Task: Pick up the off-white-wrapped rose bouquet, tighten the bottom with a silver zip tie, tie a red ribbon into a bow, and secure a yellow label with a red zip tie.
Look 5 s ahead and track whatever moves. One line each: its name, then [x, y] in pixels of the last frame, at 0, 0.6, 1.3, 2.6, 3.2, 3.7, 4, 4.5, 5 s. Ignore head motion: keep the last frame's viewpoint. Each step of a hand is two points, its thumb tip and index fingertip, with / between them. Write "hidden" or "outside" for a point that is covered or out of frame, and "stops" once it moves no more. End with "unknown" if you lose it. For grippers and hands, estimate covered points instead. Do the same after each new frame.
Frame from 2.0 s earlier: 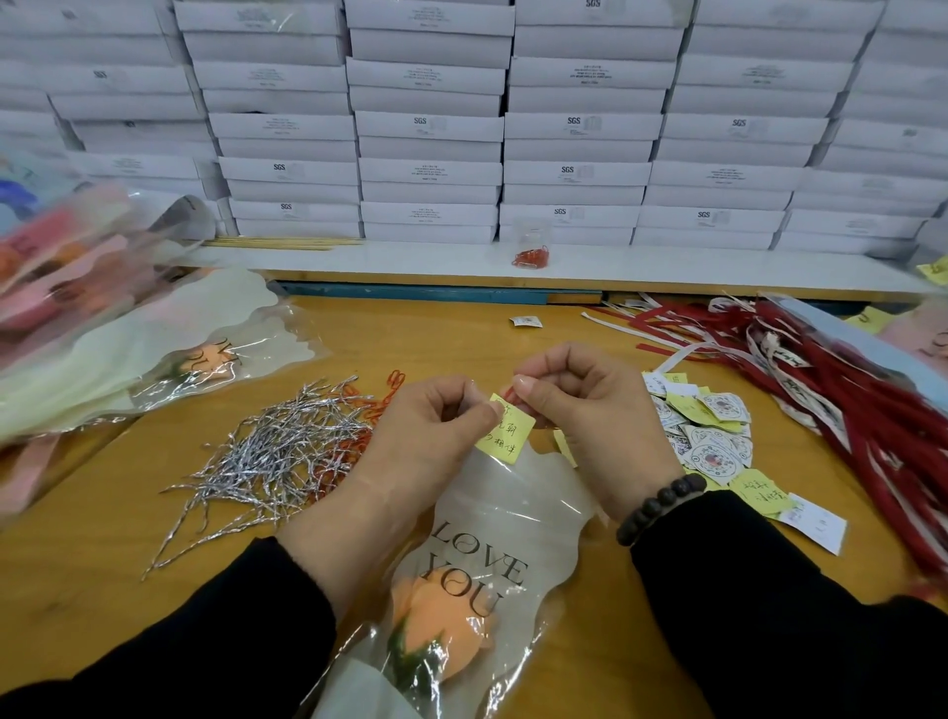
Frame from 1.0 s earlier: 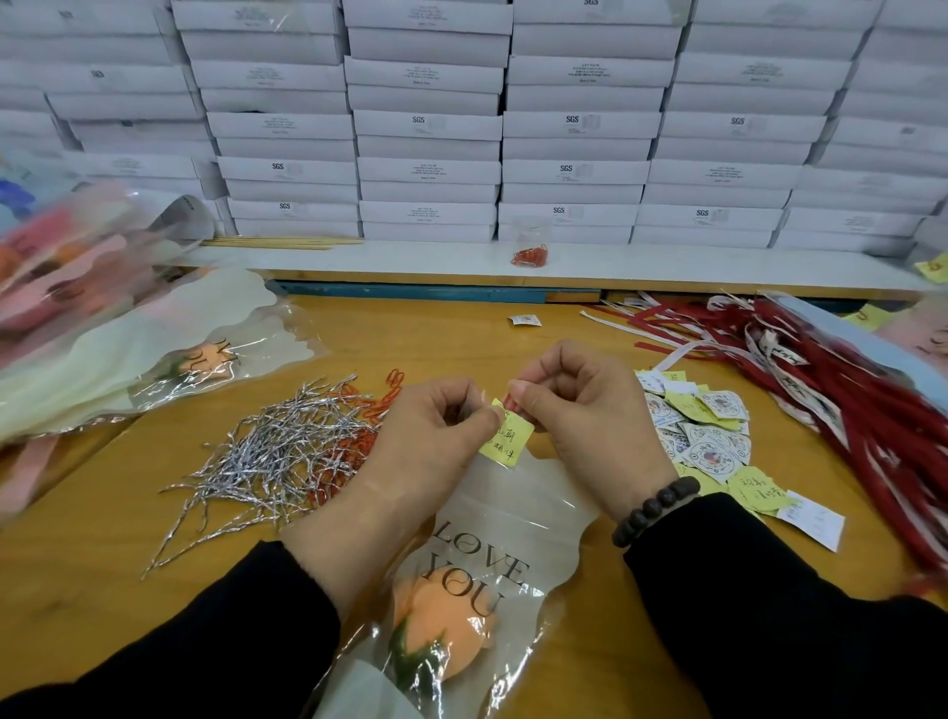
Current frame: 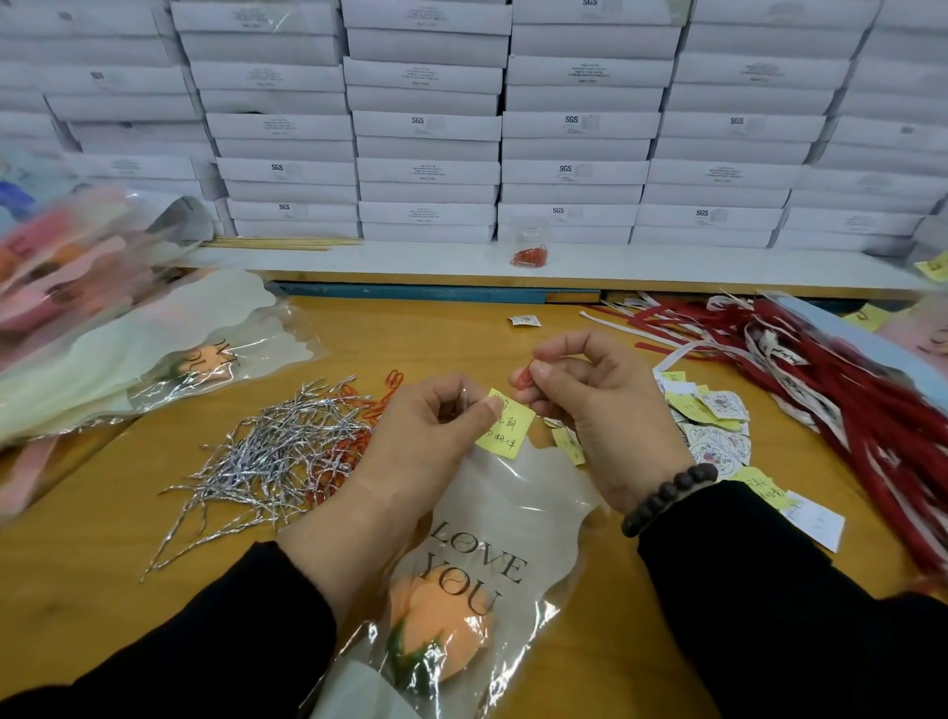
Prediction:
off-white wrapped rose bouquet with red bow: [434, 630] [436, 632] [437, 635] [435, 630] [463, 607] [470, 549] [423, 481] [369, 441] [510, 304]
yellow label: [505, 426] [507, 426] [506, 426] [497, 425] [540, 402] [540, 358] [465, 325] [372, 300] [524, 129]
red paper clip: [521, 378] [511, 385] [511, 392] [503, 411] [549, 398] [545, 356] [468, 322] [378, 298] hidden
left hand: [502, 398]/[504, 425] [505, 399]/[502, 426] [504, 399]/[498, 428] [501, 389]/[516, 418] [515, 432]/[502, 453] [498, 482]/[521, 479] [448, 409]/[455, 421] [377, 352]/[376, 366] [325, 312]/[364, 334]
right hand: [527, 363]/[530, 352] [511, 376]/[502, 364] [514, 366]/[505, 386] [499, 394]/[498, 401] [544, 382]/[547, 386] [607, 341]/[593, 339] [519, 360]/[507, 376] [282, 618]/[340, 666] [492, 414]/[487, 391]

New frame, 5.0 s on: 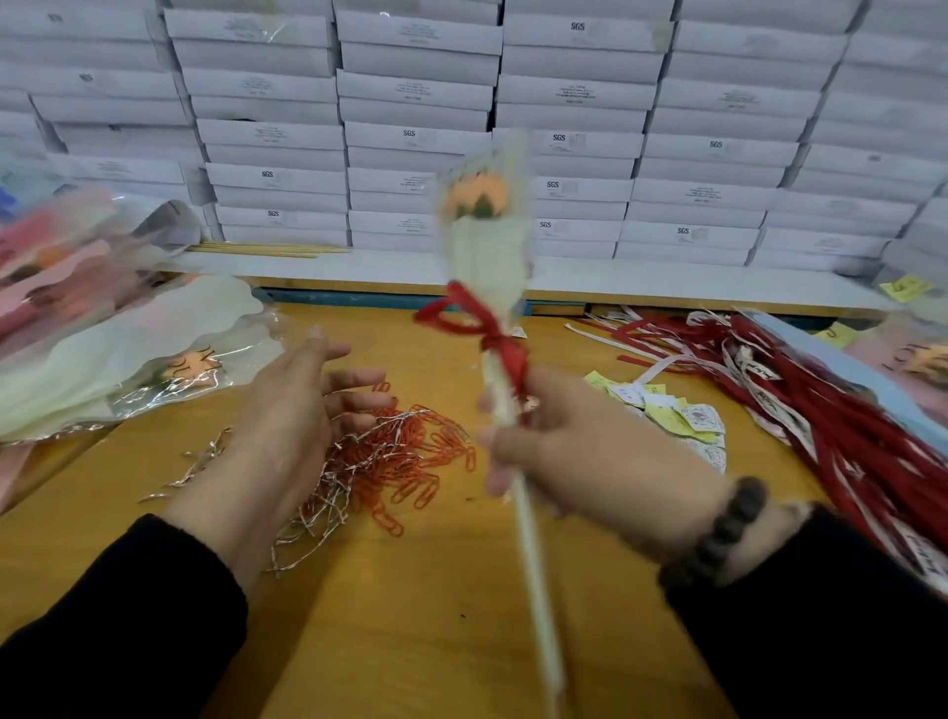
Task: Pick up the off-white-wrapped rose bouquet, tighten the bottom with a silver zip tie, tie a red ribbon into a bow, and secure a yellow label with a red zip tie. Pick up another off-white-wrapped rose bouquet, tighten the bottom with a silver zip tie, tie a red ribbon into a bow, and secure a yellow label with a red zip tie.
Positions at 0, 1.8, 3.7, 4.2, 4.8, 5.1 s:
off-white wrapped rose bouquet: [101, 378] [101, 378] [136, 347] [332, 398] [534, 442] [552, 463]
left hand: [313, 322]/[351, 344] [244, 358]/[254, 362] [159, 351]/[162, 344] [360, 422]/[392, 382] [513, 414]/[518, 374] [523, 469]/[531, 497]
right hand: [476, 426]/[472, 402] [486, 440]/[478, 448] [422, 496]/[392, 497] [421, 438]/[404, 422] [607, 375]/[582, 373] [581, 378]/[554, 373]

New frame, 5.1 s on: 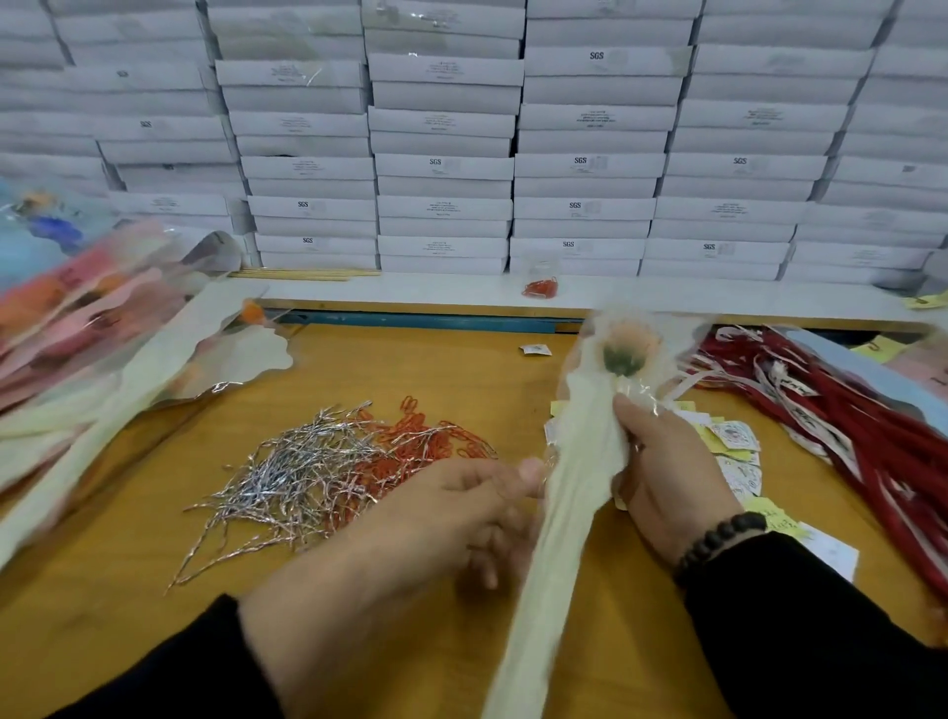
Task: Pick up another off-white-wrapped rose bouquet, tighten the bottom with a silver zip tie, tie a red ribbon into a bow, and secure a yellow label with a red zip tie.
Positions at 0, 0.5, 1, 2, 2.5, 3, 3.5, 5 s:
off-white wrapped rose bouquet: [578, 474] [520, 467] [514, 480] [512, 487] [505, 491] [504, 494] [502, 495] [517, 489]
left hand: [549, 481]/[558, 511] [521, 496]/[524, 492] [503, 477]/[506, 486] [497, 484]/[509, 491] [503, 487]/[517, 498] [506, 485]/[513, 497] [506, 485]/[510, 498] [516, 482]/[516, 502]
right hand: [607, 393]/[579, 388] [505, 475]/[505, 483] [505, 492]/[495, 468] [497, 502]/[486, 472] [491, 505]/[482, 476] [481, 514]/[476, 495] [514, 487]/[519, 490] [513, 497]/[493, 479]

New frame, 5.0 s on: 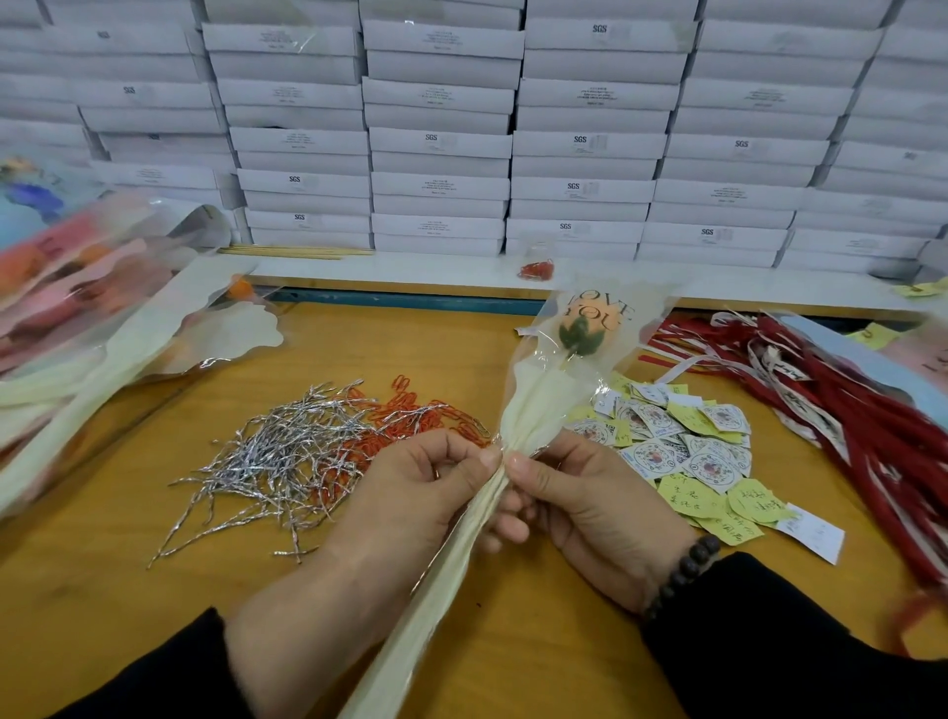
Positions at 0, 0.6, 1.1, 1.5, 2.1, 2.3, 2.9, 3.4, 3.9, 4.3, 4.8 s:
off-white wrapped rose bouquet: [507, 460] [506, 458] [487, 441] [402, 412] [374, 405] [377, 398] [385, 401] [475, 434] [479, 454] stops
silver twist tie: hidden hidden hidden hidden [410, 410] [417, 410] [450, 402] [475, 430] [476, 451] stops
left hand: [507, 457]/[507, 478] [505, 455]/[513, 480] [495, 444]/[503, 464] [411, 399]/[415, 409] [385, 389]/[389, 392] [384, 391]/[391, 394] [391, 391]/[396, 398] [473, 430]/[480, 452] [459, 413]/[496, 464] [464, 441]/[488, 439] [462, 426]/[459, 412]
right hand: [504, 473]/[484, 456] [501, 472]/[487, 459] [521, 418]/[500, 446] [492, 462]/[485, 465] [430, 394]/[408, 365] [431, 399]/[416, 391] [462, 397]/[466, 417] [478, 437]/[481, 449] [480, 455]/[492, 470] [479, 454]/[482, 461] [473, 454]/[463, 448]

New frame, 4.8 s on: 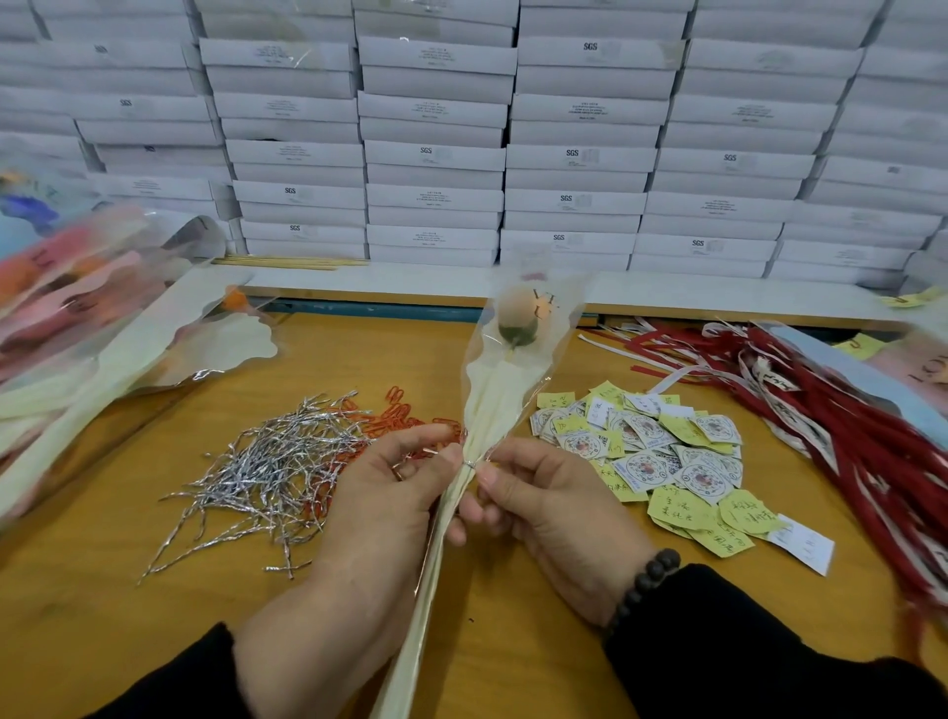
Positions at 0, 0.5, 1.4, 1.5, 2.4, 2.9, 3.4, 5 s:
left hand: [455, 439]/[453, 425] [467, 442]/[481, 454] [468, 445]/[472, 456] [463, 440]/[466, 451] [466, 442]/[474, 454] [481, 447]/[486, 461] [466, 442]/[473, 457] [476, 459]/[475, 471]
right hand: [466, 467]/[457, 461] [471, 467]/[455, 449] [482, 457]/[496, 447] [472, 460]/[486, 449] [477, 455]/[474, 473] [472, 460]/[474, 470] [456, 486]/[449, 482] [522, 443]/[526, 473]

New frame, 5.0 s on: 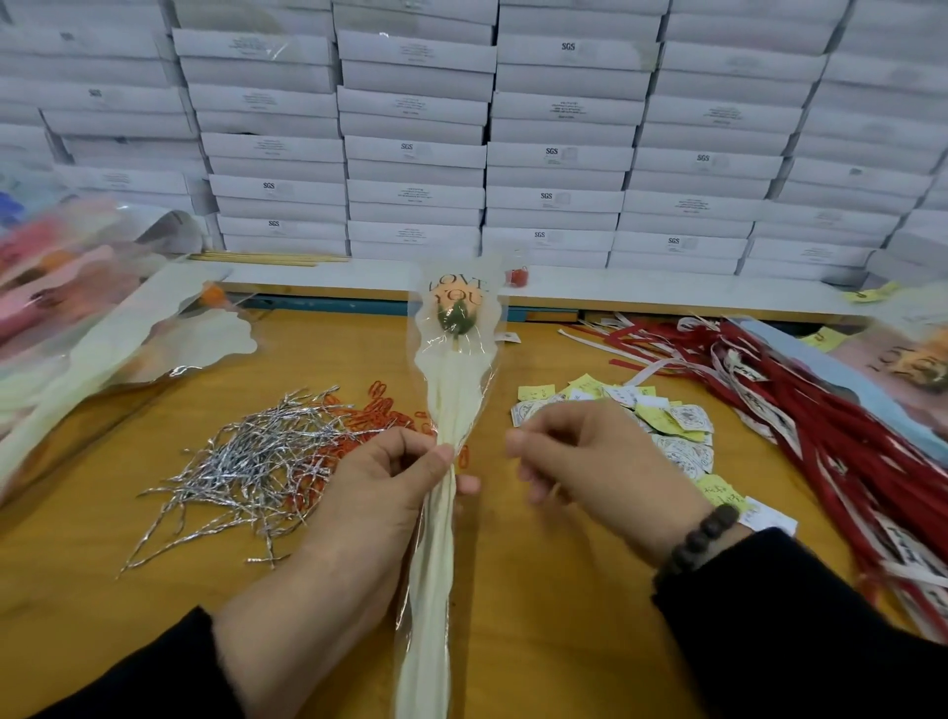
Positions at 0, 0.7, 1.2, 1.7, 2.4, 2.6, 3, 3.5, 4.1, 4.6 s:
off-white wrapped rose bouquet: [446, 457] [454, 464] [452, 463] [448, 461] [451, 457] [461, 457] [462, 461] [472, 454] [471, 461] [486, 446]
red ribbon: hidden [906, 482] [858, 428] [808, 372] [622, 452] [619, 453] [619, 452] [613, 448] [611, 453] [524, 498]
left hand: [457, 448]/[456, 460] [461, 451]/[468, 462] [458, 450]/[466, 461] [454, 446]/[463, 454] [461, 444]/[461, 460] [474, 459]/[476, 471] [471, 458]/[474, 469] [478, 448]/[479, 482] [452, 445]/[442, 389] [517, 547]/[520, 458]
right hand: [502, 431]/[506, 460] [901, 498]/[932, 489] unknown

